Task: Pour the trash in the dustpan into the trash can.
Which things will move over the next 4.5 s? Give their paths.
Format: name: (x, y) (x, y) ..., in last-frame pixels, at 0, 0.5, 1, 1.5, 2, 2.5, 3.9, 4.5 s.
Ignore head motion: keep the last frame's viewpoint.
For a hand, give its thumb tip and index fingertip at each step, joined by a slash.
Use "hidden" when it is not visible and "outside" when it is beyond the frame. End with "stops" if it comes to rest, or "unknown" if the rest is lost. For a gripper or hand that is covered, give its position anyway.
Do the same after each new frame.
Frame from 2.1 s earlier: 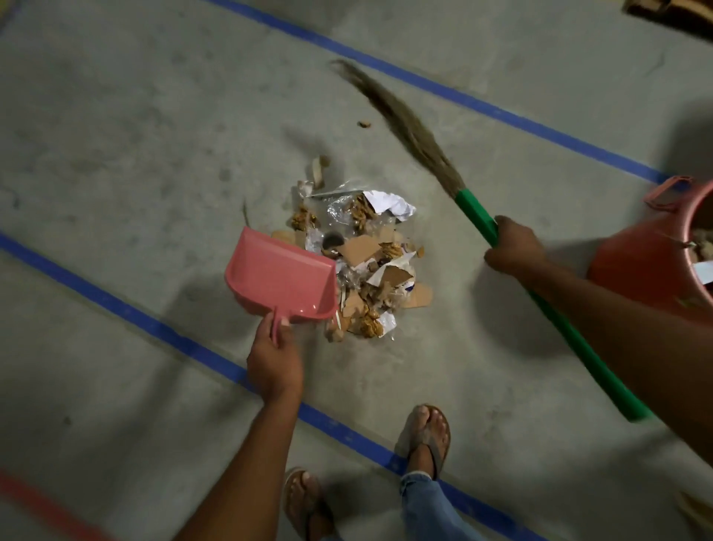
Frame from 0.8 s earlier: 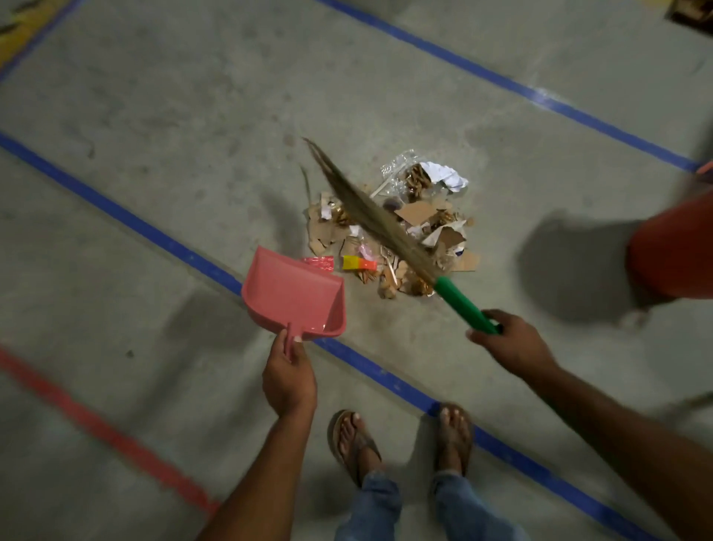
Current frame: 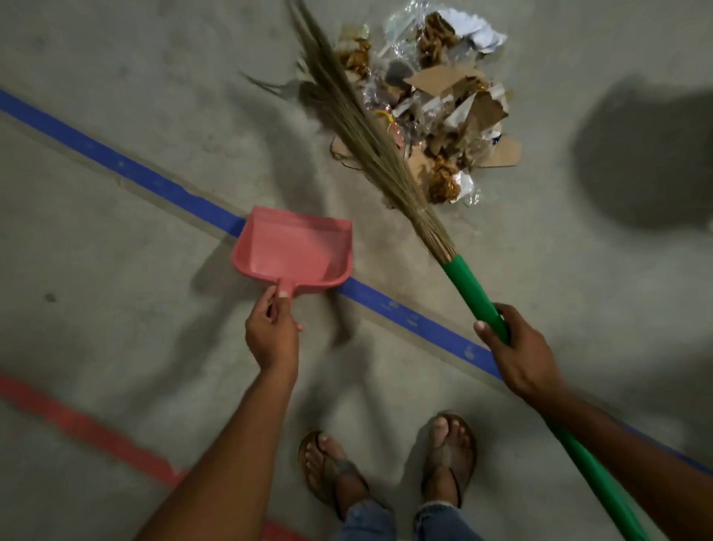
pink plastic dustpan: (294, 251) (347, 214) (375, 170) (358, 175) (345, 171) (341, 174) (368, 122) outside
grass broom with green handle: (457, 270) (513, 122) (510, 148) (531, 139) (490, 160) (494, 181) (585, 222) outside
pile of cardboard, paper and plastic scraps: (423, 109) (409, 119) (411, 137) (400, 146) (375, 152) (364, 160) (410, 116) outside
left hand: (284, 284)/(279, 284) (319, 238)/(317, 235) (350, 179)/(349, 186) (330, 182)/(333, 197) (324, 173)/(323, 189) (325, 178)/(323, 196) (350, 169)/(355, 180) outside/(472, 42)
right hand: (476, 315)/(486, 305) (518, 163)/(534, 153) (528, 186)/(524, 158) (539, 178)/(546, 146) (528, 190)/(515, 154) (536, 207)/(521, 175) (626, 273)/(608, 229) outside

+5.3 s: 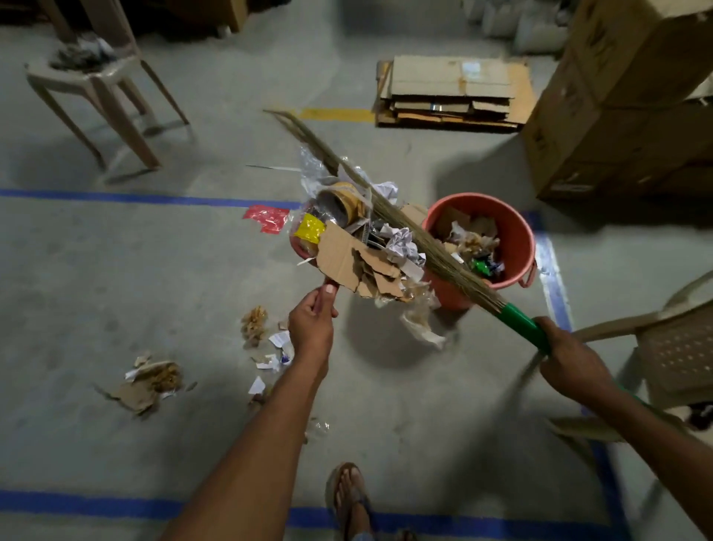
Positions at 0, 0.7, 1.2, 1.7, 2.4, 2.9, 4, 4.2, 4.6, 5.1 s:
pink plastic dustpan: (329, 248) (454, 199) (473, 204) (469, 216) (467, 218) (469, 220) (483, 234) (477, 239) (448, 308) (381, 377)
grass broom with green handle: (510, 316) (563, 301) (561, 304) (549, 293) (583, 264) (570, 269) (672, 270) (670, 305) (598, 446) (500, 458)
pile of cardboard, paper and plastic scraps: (354, 240) (468, 217) (487, 231) (486, 236) (487, 223) (494, 232) (474, 241) stops
left hand: (327, 285)/(337, 302) (464, 221)/(458, 228) (479, 232)/(474, 238) (477, 232)/(476, 236) (464, 200)/(452, 192) (487, 234)/(483, 234) (482, 204)/(461, 203) (468, 237)/(454, 238) (431, 325)/(421, 332) (363, 399)/(358, 404)
right hand: (545, 359)/(531, 324) (581, 334)/(581, 311) (575, 322)/(578, 318) (558, 304)/(569, 302) (609, 279)/(615, 276) (596, 285)/(600, 279) outside (706, 345)/(708, 336) (596, 499)/(615, 492) (499, 492)/(505, 485)

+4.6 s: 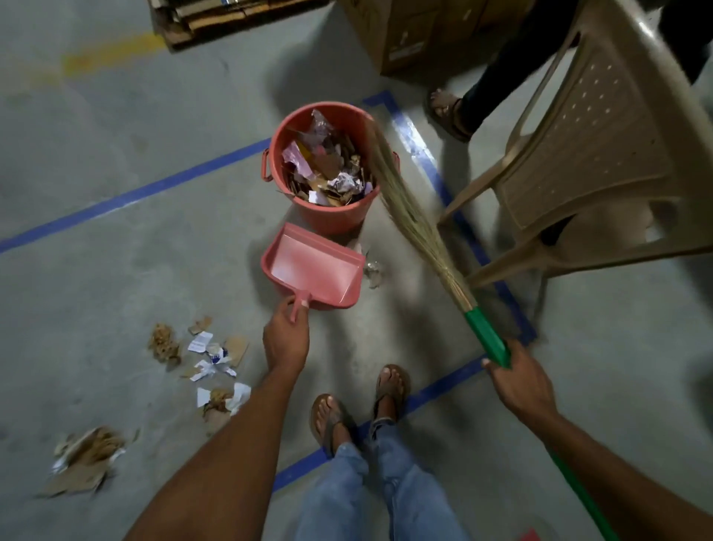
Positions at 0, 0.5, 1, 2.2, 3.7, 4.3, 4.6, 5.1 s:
pink plastic dustpan: (314, 268) (290, 357) (186, 514) outside outside outside outside outside
grass broom with green handle: (477, 320) (420, 358) (320, 484) outside outside outside outside outside
pile of cardboard, paper and plastic scraps: (324, 170) (324, 170) (324, 170) outside outside outside (189, 430) (232, 356)
left hand: (304, 296)/(302, 303) (283, 387)/(283, 391) outside outside outside outside outside outside
right hand: (484, 364)/(497, 348) (427, 386)/(431, 374) (352, 510)/(337, 474) outside outside outside outside outside

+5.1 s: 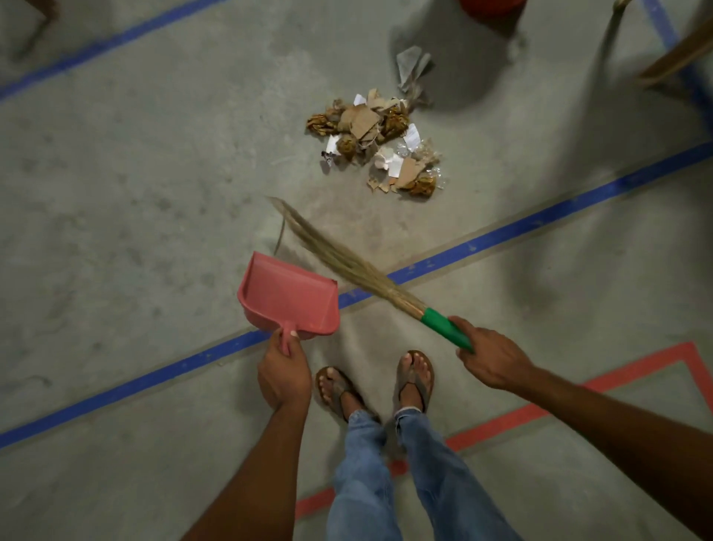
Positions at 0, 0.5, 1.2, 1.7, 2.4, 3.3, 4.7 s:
pink plastic dustpan: (289, 297) (258, 312) (211, 331) (251, 280) (321, 191) (331, 157) (351, 146)
grass broom with green handle: (433, 320) (395, 283) (372, 309) (400, 285) (486, 108) (437, 169) (545, 204)
pile of cardboard, paper and plastic scraps: (377, 143) (377, 143) (377, 143) (377, 143) (377, 143) (334, 146) (355, 141)
left hand: (288, 332)/(282, 330) (254, 343)/(250, 343) (212, 361)/(209, 359) (243, 315)/(244, 310) (311, 211)/(308, 213) (320, 169)/(314, 171) (321, 199)/(323, 200)
right hand: (455, 352)/(446, 316) (404, 313)/(411, 285) (379, 338)/(391, 308) (411, 321)/(419, 289) (487, 135)/(494, 125) (467, 184)/(454, 163) (569, 246)/(570, 208)

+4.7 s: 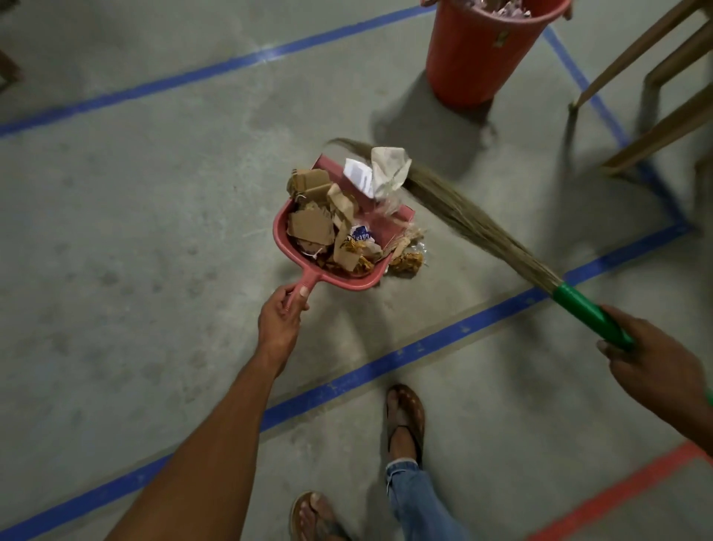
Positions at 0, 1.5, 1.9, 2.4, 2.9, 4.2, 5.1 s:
pink plastic dustpan: (340, 226) (331, 141) (362, 84) (403, 28) outside outside (223, 227)
grass broom with green handle: (566, 297) (643, 268) (696, 210) (685, 116) (626, 161) (570, 153) (394, 360)
pile of cardboard, paper and plastic scraps: (340, 218) (313, 161) (332, 137) (356, 117) (396, 64) (389, 244) (389, 244)
left hand: (303, 287)/(304, 287) (302, 211)/(303, 212) (332, 149)/(329, 163) (370, 93)/(363, 110) (464, 2)/(455, 21) outside (167, 282)/(179, 283)
right hand: (603, 349)/(598, 304) (695, 327)/outside outside (698, 174)/outside (661, 188)/(653, 171) (598, 187)/(589, 179) (382, 401)/(397, 410)

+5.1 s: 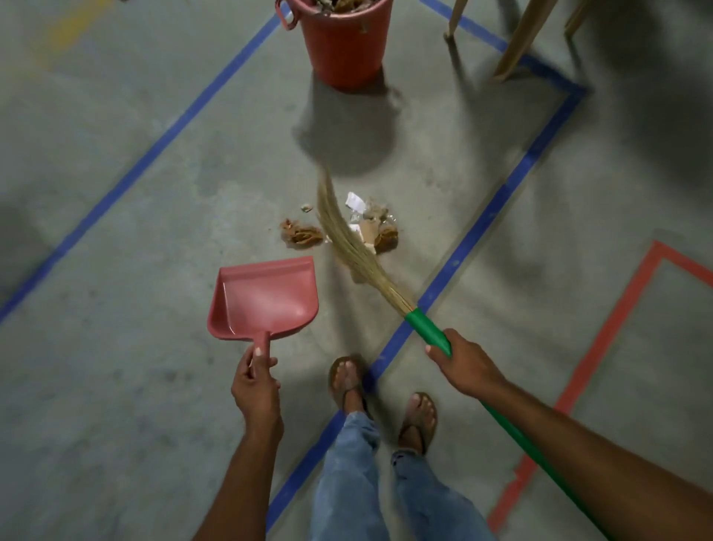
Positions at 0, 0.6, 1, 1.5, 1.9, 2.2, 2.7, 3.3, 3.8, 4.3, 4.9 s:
pink plastic dustpan: (264, 299) (192, 339) (167, 345) (247, 308) (264, 304) (279, 288) (324, 294) (330, 270) (286, 272) (266, 265) (281, 279)
grass broom with green handle: (418, 320) (316, 357) (271, 341) (353, 347) (389, 334) (402, 341) (447, 292) (421, 334) (381, 263) (377, 262) (411, 293)
pile of cardboard, paper and plastic scraps: (362, 231) (362, 231) (362, 231) (381, 231) (392, 226) (401, 212) (401, 212) (326, 249) (294, 251) (275, 260) (290, 273)
left hand: (255, 353)/(258, 349) (173, 384)/(180, 379) (153, 384)/(159, 379) (227, 347)/(231, 342) (242, 341)/(244, 337) (260, 324)/(262, 320) (303, 308)/(302, 306) (310, 287)/(312, 287) (266, 303)/(270, 301) (251, 291)/(253, 290) (254, 306)/(255, 300)
right hand: (424, 348)/(435, 348) (313, 379)/(325, 375) (272, 356)/(287, 349) (353, 375)/(369, 356) (387, 357)/(401, 343) (406, 371)/(417, 357) (439, 320)/(451, 306) (429, 368)/(436, 341) (391, 289)/(393, 264) (403, 277)/(391, 257) (427, 323)/(427, 298)

